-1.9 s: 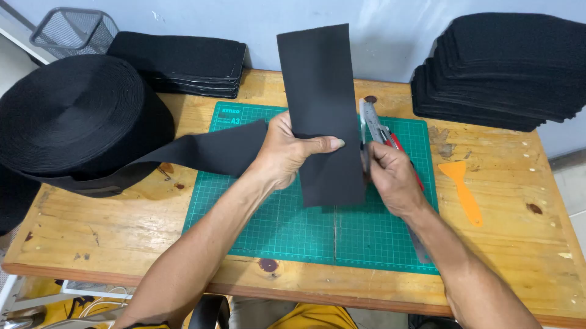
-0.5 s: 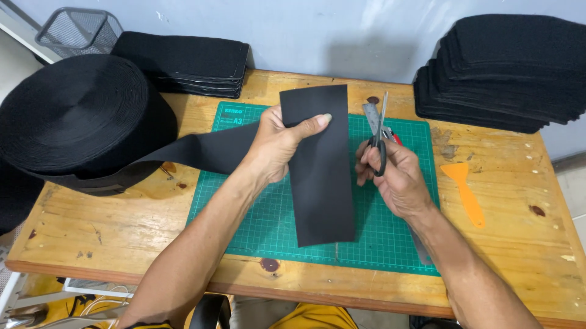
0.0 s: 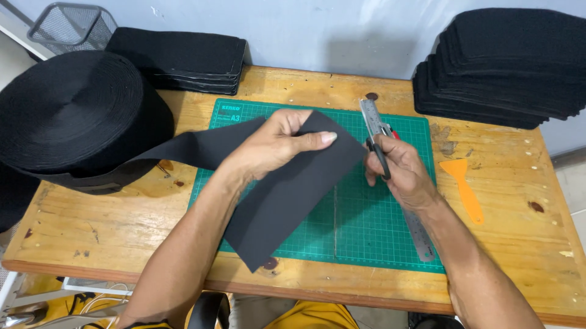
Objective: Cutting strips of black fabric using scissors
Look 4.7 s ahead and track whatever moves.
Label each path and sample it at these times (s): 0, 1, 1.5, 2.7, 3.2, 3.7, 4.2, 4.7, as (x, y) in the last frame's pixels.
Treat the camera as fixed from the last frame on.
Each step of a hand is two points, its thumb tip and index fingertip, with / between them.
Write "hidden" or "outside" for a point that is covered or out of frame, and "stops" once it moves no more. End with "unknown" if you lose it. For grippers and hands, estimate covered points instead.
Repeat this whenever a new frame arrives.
black rectangular fabric piece: (291, 189) (281, 189) (282, 189) (281, 189) (281, 189) (281, 189) (282, 189) (291, 203)
black-handled scissors: (374, 146) (348, 163) (348, 164) (348, 169) (348, 168) (346, 167) (347, 169) (376, 139)
left hand: (339, 138)/(333, 141) (318, 141)/(309, 152) (319, 139)/(308, 152) (319, 141)/(307, 155) (321, 140)/(310, 154) (321, 141)/(312, 154) (323, 143)/(314, 156) (337, 158)/(332, 173)
right hand: (368, 154)/(370, 164) (342, 185)/(357, 190) (338, 189)/(357, 193) (338, 190)/(354, 195) (338, 190)/(353, 196) (336, 190)/(353, 195) (335, 190)/(352, 192) (367, 149)/(369, 141)

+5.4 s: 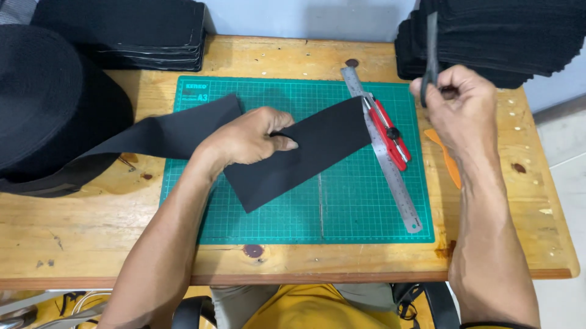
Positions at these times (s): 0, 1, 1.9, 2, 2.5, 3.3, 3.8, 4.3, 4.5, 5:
black rectangular fabric piece: (298, 157) (276, 186) (278, 164) (278, 164) (278, 168) (278, 168) (278, 168) (292, 173) (294, 174) (301, 178)
black-handled scissors: (431, 66) (349, 115) (330, 135) stops
left hand: (294, 143)/(272, 142) (307, 129)/(300, 113) (293, 97)/(275, 74) (295, 97)/(277, 74) (298, 105)/(279, 81) (296, 107)/(279, 83) (296, 108)/(278, 86) (306, 107)/(289, 87) stops
right hand: (418, 83)/(432, 96) (336, 132)/(343, 122) (320, 152)/(330, 162) (318, 153)/(330, 164) (317, 157)/(330, 166) (317, 159)/(330, 168) (318, 161)/(331, 168) (321, 157)/(330, 165) (320, 154)/(330, 165) (313, 153)/(326, 168)

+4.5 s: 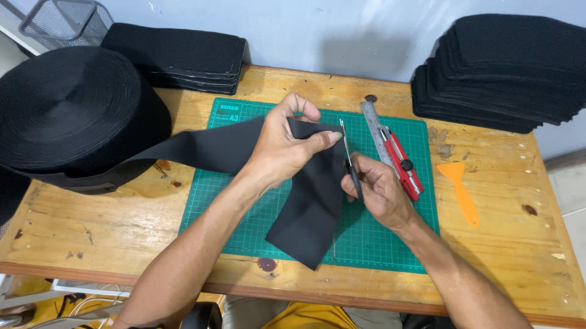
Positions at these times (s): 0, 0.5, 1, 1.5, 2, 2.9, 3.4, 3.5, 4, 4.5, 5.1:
black rectangular fabric piece: (314, 194) (320, 198) (321, 199) (319, 199) (320, 200) (315, 198) (308, 196) (307, 195) (298, 196) stops
right hand: (340, 178)/(348, 189) (335, 175)/(344, 190) (328, 172)/(336, 186) (326, 170)/(334, 184) (328, 171)/(335, 181) (330, 180)/(337, 189) (333, 188)/(340, 200) (335, 188)/(342, 199) (340, 189)/(342, 200) (334, 190)/(337, 199) (333, 189)/(341, 202)

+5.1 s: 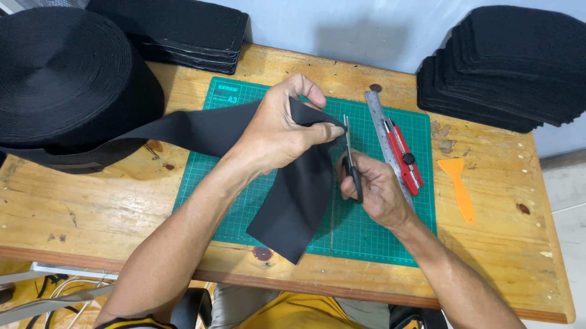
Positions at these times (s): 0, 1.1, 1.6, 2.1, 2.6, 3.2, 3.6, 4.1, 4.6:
black rectangular fabric piece: (300, 186) (284, 187) (280, 186) (279, 182) (305, 178) (323, 183) (324, 183) (318, 190) (320, 183)
black-handled scissors: (351, 160) (345, 167) (341, 169) (348, 162) (378, 143) (367, 152) (359, 152) (389, 142) (388, 134)
left hand: (332, 129)/(323, 104) (321, 139)/(319, 112) (321, 143)/(321, 117) (320, 137)/(317, 109) (329, 120)/(311, 89) (351, 119)/(330, 101) (348, 120)/(332, 100) (351, 148)/(338, 103) (365, 159)/(360, 144)
right hand: (338, 181)/(343, 194) (336, 194)/(342, 198) (335, 195)/(344, 202) (339, 183)/(347, 195) (370, 159)/(362, 175) (343, 169)/(348, 179) (342, 168)/(353, 184) (368, 154)/(377, 133) (365, 151)/(391, 134)

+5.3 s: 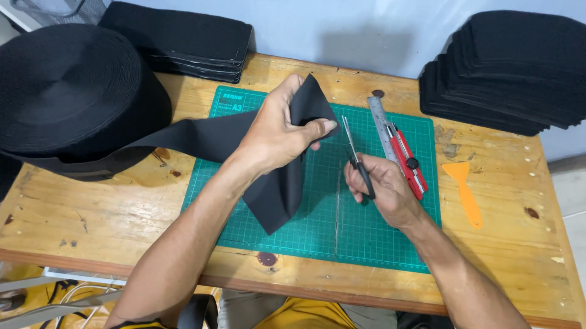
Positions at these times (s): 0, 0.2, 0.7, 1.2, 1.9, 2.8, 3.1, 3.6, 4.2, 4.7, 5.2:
black rectangular fabric piece: (286, 169) (286, 171) (285, 171) (283, 172) (281, 171) (298, 168) (323, 165) (340, 173) (304, 188) (326, 170) (333, 172)
black-handled scissors: (356, 158) (354, 158) (351, 161) (350, 162) (350, 163) (373, 149) (402, 133) (363, 150) (406, 130) (397, 136) (363, 158)
left hand: (329, 124)/(324, 108) (332, 123)/(324, 108) (332, 124)/(323, 109) (331, 125)/(322, 109) (329, 125)/(321, 109) (325, 116)/(315, 98) (341, 109)/(326, 96) (353, 116)/(340, 112) (328, 114)/(350, 112) (348, 106)/(348, 103) (352, 121)/(340, 114)
right hand: (349, 171)/(350, 187) (348, 171)/(349, 188) (341, 173)/(349, 191) (340, 174)/(348, 192) (341, 177)/(349, 194) (360, 157)/(362, 176) (394, 134)/(380, 157) (352, 159)/(355, 177) (393, 134)/(380, 147) (387, 142)/(369, 154) (355, 169)/(347, 182)

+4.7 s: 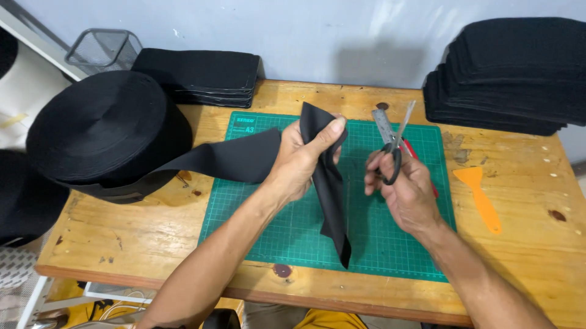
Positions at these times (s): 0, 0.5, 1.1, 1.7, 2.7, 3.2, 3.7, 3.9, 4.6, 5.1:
black rectangular fabric piece: (328, 183) (335, 185) (329, 187) (335, 210) (348, 145) (319, 149) (271, 140) (273, 140) (278, 126) (279, 131)
black-handled scissors: (395, 147) (364, 170) (365, 168) (386, 153) (411, 142) (387, 145) (358, 168) stops
left hand: (343, 123)/(344, 120) (350, 136)/(338, 131) (349, 140)/(333, 126) (368, 186)/(358, 165) (371, 163)/(360, 138) (372, 157)/(366, 153) (342, 132)/(326, 122) (342, 141)/(325, 130) (343, 141)/(329, 137) (345, 142)/(330, 136)
right hand: (385, 153)/(371, 166) (356, 181)/(352, 193) (352, 176)/(354, 191) (370, 166)/(389, 146) (389, 153)/(410, 139) (368, 163)/(389, 147) (345, 181)/(350, 198) (344, 181)/(350, 200) (349, 181)/(360, 198) (348, 182)/(358, 200)

